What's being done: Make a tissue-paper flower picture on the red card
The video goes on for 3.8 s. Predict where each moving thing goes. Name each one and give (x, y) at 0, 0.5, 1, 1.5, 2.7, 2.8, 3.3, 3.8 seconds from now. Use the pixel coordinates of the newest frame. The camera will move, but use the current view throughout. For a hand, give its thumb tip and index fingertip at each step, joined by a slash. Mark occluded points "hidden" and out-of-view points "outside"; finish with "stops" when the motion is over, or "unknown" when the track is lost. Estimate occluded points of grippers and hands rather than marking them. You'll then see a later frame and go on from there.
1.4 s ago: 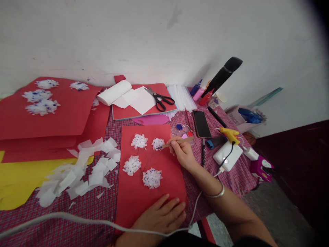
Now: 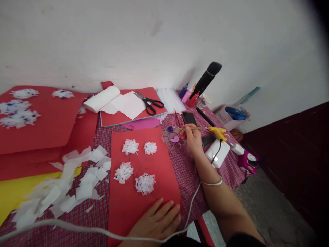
thin wooden paintbrush: (188, 128) (168, 140) (168, 139) (175, 137) (188, 129) (188, 128) (178, 135) (169, 145)
right hand: (186, 126)/(183, 128) (166, 138)/(163, 140) (165, 138)/(162, 142) (174, 134)/(170, 137) (185, 127)/(182, 129) (186, 126)/(183, 128) (178, 134)/(175, 135) (165, 144)/(161, 147)

